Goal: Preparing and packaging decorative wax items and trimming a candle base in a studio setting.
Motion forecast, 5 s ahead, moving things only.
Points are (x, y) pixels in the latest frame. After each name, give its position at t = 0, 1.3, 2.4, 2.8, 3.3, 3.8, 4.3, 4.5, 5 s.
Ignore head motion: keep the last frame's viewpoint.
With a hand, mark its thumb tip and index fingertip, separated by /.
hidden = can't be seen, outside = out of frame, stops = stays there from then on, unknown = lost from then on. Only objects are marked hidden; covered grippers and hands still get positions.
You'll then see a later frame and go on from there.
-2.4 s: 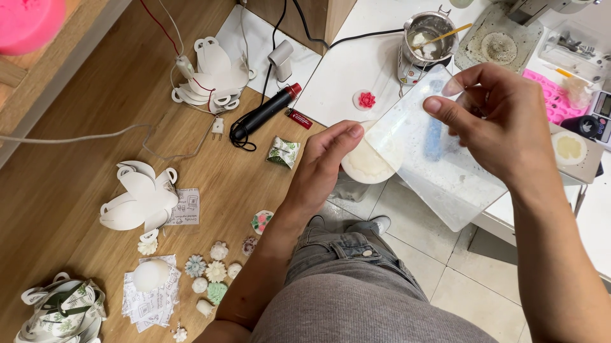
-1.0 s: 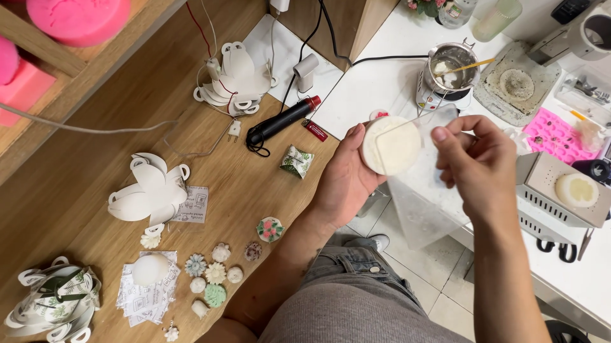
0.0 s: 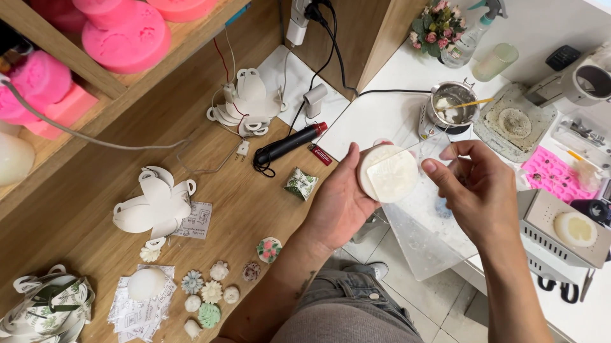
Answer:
round white mold filled with cream wax: (389, 173) (380, 174) (399, 177) (404, 184) (401, 183) (399, 187) (395, 187) (390, 191) (396, 186)
clear plastic sheet: (432, 202) (439, 212) (451, 209) (433, 199) (432, 199) (427, 202) (418, 213) (412, 214) (419, 212)
left hand: (351, 146)/(393, 144) (345, 140)/(395, 146) (373, 156)/(401, 148) (403, 188)/(411, 163) (404, 191)/(409, 166) (401, 193)/(408, 169) (375, 175)/(393, 161) (362, 168)/(392, 163) (365, 164)/(396, 164)
right hand: (426, 164)/(441, 161) (434, 177)/(454, 172) (457, 166)/(465, 168) (434, 158)/(448, 158) (433, 160)/(450, 163) (430, 163)/(448, 167) (427, 166)/(434, 169) (423, 167)/(430, 171) (431, 167)/(437, 173)

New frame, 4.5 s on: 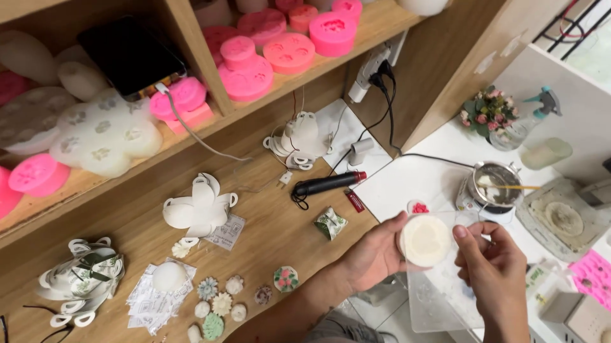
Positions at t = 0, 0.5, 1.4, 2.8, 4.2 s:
round white mold filled with cream wax: (425, 241) (431, 239) (424, 229) (435, 233) (442, 238)
clear plastic sheet: (443, 272) (451, 270) (503, 271) (458, 263) (464, 269)
left hand: (402, 212)/(430, 217) (404, 212)/(434, 219) (390, 197)/(429, 206) (436, 244)/(442, 217) (440, 247)/(447, 225)
right hand: (460, 227)/(466, 233) (468, 228)/(474, 236) (541, 236)/(532, 244) (481, 229)/(493, 237) (489, 233)/(501, 243)

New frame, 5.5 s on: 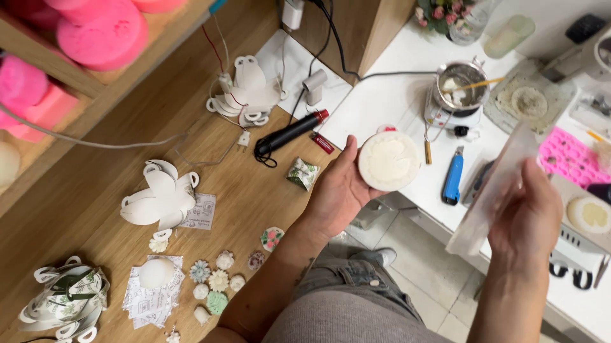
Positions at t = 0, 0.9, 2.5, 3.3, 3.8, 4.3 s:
round white mold filled with cream wax: (389, 161) (208, 263) (496, 205) (492, 176) (453, 190) (420, 216)
clear plastic sheet: (493, 191) (343, 130) outside hidden hidden hidden
left hand: (351, 139)/(390, 136) (202, 268)/(211, 245) (498, 194)/(493, 193) (461, 157)/(487, 150) (432, 169)/(448, 168) (412, 187)/(428, 196)
right hand: (532, 167)/(515, 177) (354, 139)/(360, 133) outside unknown

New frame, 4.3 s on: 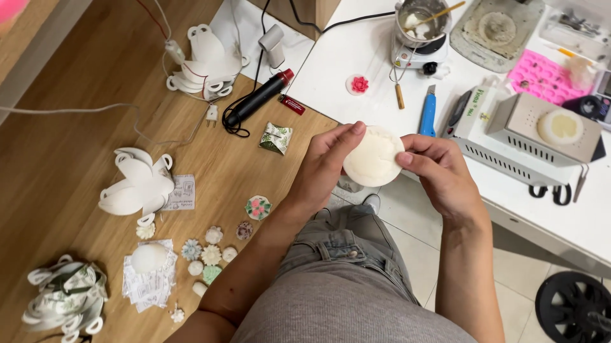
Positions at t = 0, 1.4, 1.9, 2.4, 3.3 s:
round white mold filled with cream wax: (373, 156) (380, 179) (371, 167) (366, 160) (349, 170)
left hand: (356, 126)/(379, 134) (355, 152)/(365, 161) (348, 146)/(360, 156) (341, 142)/(354, 152) (339, 135)/(353, 142)
right hand: (401, 157)/(387, 152) (377, 174)/(374, 157) (373, 167)/(364, 155) (398, 145)/(384, 148) (376, 153)/(363, 159)

